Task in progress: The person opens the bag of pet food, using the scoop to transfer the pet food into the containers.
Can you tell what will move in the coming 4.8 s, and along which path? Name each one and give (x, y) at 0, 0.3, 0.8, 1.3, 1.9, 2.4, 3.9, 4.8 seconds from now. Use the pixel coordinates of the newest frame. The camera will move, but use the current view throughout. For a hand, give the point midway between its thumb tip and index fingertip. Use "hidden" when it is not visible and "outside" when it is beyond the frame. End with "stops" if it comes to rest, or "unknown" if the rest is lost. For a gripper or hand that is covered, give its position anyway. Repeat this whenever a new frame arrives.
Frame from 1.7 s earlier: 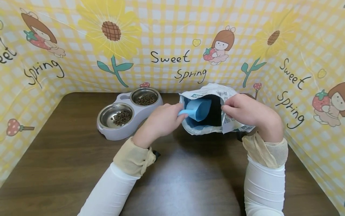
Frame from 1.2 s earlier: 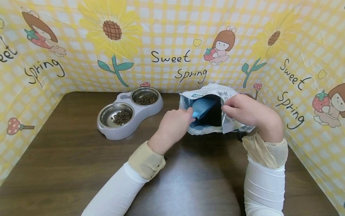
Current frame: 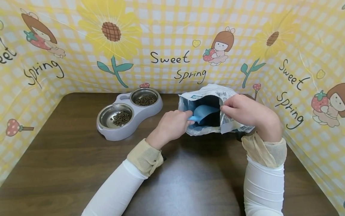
left hand: (185, 122) (185, 122) (185, 123) (184, 121) (180, 120) (176, 116) (171, 117) (172, 122)

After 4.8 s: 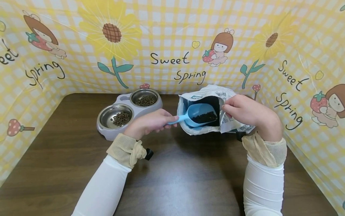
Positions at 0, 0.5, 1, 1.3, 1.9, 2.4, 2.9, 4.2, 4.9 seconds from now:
blue plastic scoop: (196, 115) (195, 113) (192, 113) (189, 113) (181, 114) (172, 112) (155, 108) (103, 107) (103, 111)
left hand: (171, 122) (170, 120) (165, 119) (161, 119) (149, 119) (139, 117) (123, 114) (77, 117) (78, 120)

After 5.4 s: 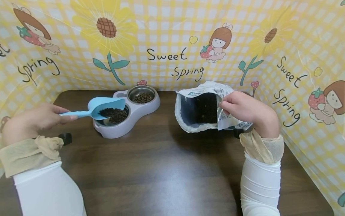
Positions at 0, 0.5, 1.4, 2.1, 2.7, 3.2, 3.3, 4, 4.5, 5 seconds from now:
blue plastic scoop: (99, 109) (95, 107) (100, 110) (98, 106) (99, 96) (99, 94) (100, 94) (118, 91) (137, 95) (156, 109)
left hand: (71, 117) (66, 116) (70, 117) (69, 113) (69, 105) (71, 102) (72, 102) (87, 105) (111, 109) (132, 118)

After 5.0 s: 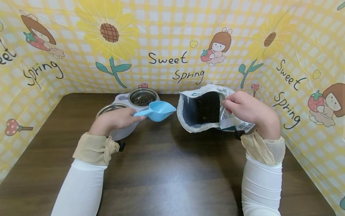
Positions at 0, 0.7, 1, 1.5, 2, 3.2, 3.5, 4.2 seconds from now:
left hand: (134, 120) (138, 122) (137, 124) (137, 130) (139, 131) (177, 122) (177, 121) (182, 108)

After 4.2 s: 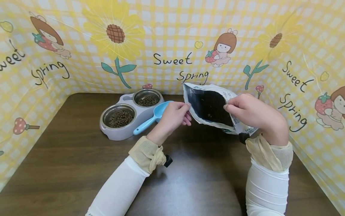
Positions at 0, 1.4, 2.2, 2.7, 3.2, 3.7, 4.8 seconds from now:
teal and white pet food bag: (217, 110) (220, 107) (223, 105) (225, 103) stops
left hand: (187, 108) (190, 93) (194, 90) (199, 85) (209, 68) (203, 69) (202, 65)
right hand: (226, 110) (245, 94) (236, 97) (237, 91) (238, 89) (242, 90) (250, 87)

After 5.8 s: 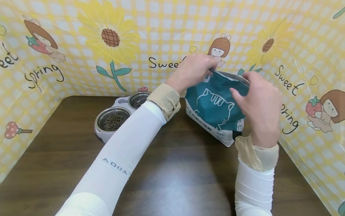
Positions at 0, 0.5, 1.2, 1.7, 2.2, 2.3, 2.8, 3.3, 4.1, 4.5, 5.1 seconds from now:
teal and white pet food bag: (217, 106) (216, 106) (215, 106) (215, 106) (218, 106) (218, 106) (219, 104) (218, 102) (220, 96) (218, 95) (217, 93)
left hand: (207, 73) (209, 76) (218, 81) (221, 82) (222, 81) (222, 81) (222, 78) (214, 75) (203, 67) (199, 68) (194, 64)
right hand: (231, 83) (224, 79) (225, 79) (226, 79) (232, 83) (232, 84) (232, 79) (232, 74) (248, 73) stops

